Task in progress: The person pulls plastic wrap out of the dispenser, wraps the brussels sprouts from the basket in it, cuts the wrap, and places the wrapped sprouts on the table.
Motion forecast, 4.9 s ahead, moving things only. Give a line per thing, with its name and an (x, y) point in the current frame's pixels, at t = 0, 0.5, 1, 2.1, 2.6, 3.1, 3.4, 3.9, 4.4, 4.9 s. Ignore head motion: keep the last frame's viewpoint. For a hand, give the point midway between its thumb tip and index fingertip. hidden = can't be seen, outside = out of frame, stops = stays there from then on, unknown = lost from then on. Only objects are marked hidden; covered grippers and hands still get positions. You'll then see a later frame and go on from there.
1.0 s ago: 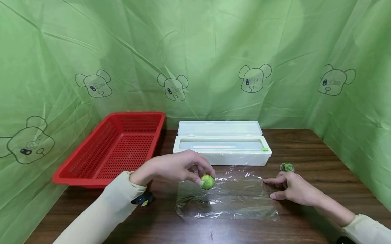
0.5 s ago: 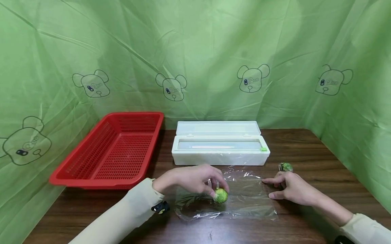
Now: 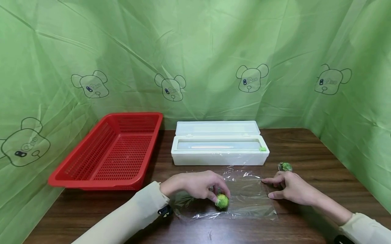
left hand: (222, 202) (222, 203) (223, 204) (187, 224) (186, 224) (183, 215) (185, 208) (186, 197) (214, 206) (222, 204)
right hand: (265, 191) (265, 191) (268, 191) (269, 227) (271, 225) (271, 213) (270, 207) (265, 203) (263, 199) (245, 202)

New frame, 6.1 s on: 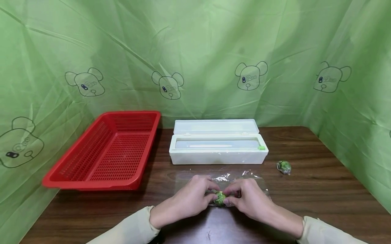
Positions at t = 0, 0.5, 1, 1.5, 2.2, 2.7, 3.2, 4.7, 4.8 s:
green brussels sprout: (220, 198) (221, 197) (220, 194) (219, 191) (218, 189) (219, 186) (219, 183) (218, 177) (218, 176)
clear plastic wrap sheet: (222, 186) (219, 186) (221, 183) (219, 181) (215, 181) (219, 179) (219, 177) (220, 173) (220, 172)
left hand: (219, 198) (219, 201) (219, 197) (219, 190) (219, 191) (218, 187) (218, 184) (217, 176) (217, 175)
right hand: (222, 202) (221, 197) (221, 194) (219, 193) (218, 189) (220, 185) (219, 186) (217, 179) (217, 178)

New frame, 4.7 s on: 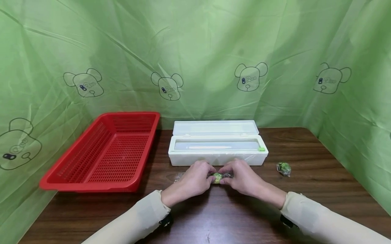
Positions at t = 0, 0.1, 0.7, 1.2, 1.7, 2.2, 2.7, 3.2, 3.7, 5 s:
clear plastic wrap sheet: (220, 177) (219, 176) (216, 174) (217, 172) (218, 172) (229, 172) stops
left hand: (216, 177) (216, 176) (214, 177) (213, 175) (214, 175) (214, 170) (244, 157) (254, 156) (258, 148) (264, 150)
right hand: (217, 180) (217, 179) (215, 175) (217, 176) (218, 176) (248, 157) (263, 149) (264, 148) (259, 150) (260, 151)

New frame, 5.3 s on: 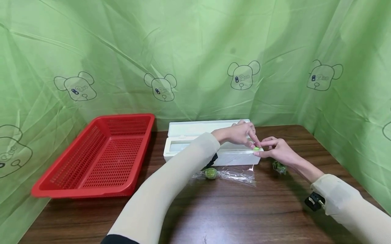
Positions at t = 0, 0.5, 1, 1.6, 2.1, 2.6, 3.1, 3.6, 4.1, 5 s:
small green slide cutter: (257, 149) (252, 148) (244, 148) (238, 149) (231, 149) (221, 148) (215, 149) (203, 149) (193, 150) (176, 151)
left hand: (258, 149) (254, 148) (245, 148) (240, 149) (232, 149) (221, 149) (215, 150) (202, 151) (192, 151) (175, 151)

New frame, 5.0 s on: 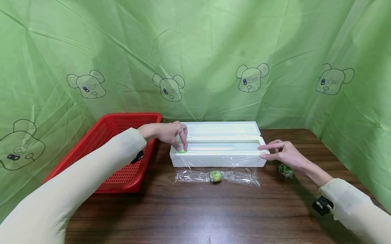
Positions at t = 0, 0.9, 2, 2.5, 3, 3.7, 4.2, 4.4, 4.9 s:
small green slide cutter: (182, 151) (174, 151) hidden (174, 152) stops
left hand: (181, 152) (173, 151) (180, 158) (180, 153) (181, 153) (180, 156) (182, 158) (182, 160) (182, 166)
right hand: (262, 152) (261, 152) (261, 152) (261, 153) (262, 153) (261, 153) (261, 155) (262, 158) (264, 160)

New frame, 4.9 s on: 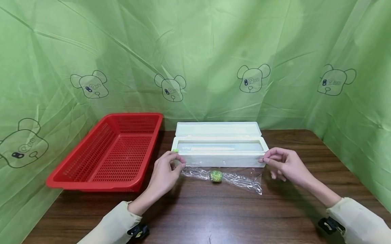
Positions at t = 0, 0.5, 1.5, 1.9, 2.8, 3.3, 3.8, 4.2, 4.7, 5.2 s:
green brussels sprout: (216, 176) (216, 176) (216, 181) (216, 182) (216, 182) (216, 181) (216, 181) (216, 182) (217, 183) (219, 187)
clear plastic wrap sheet: (222, 174) (222, 176) (222, 180) (222, 182) (223, 182) (222, 181) (219, 182) (219, 182) (223, 190) (225, 203)
left hand: (182, 166) (181, 167) (182, 173) (184, 179) (186, 185) (202, 177) (208, 185) (209, 185) (213, 185) (216, 191)
right hand: (265, 161) (264, 164) (261, 177) (261, 181) (257, 184) (235, 179) (223, 184) (223, 187) (224, 193) (223, 203)

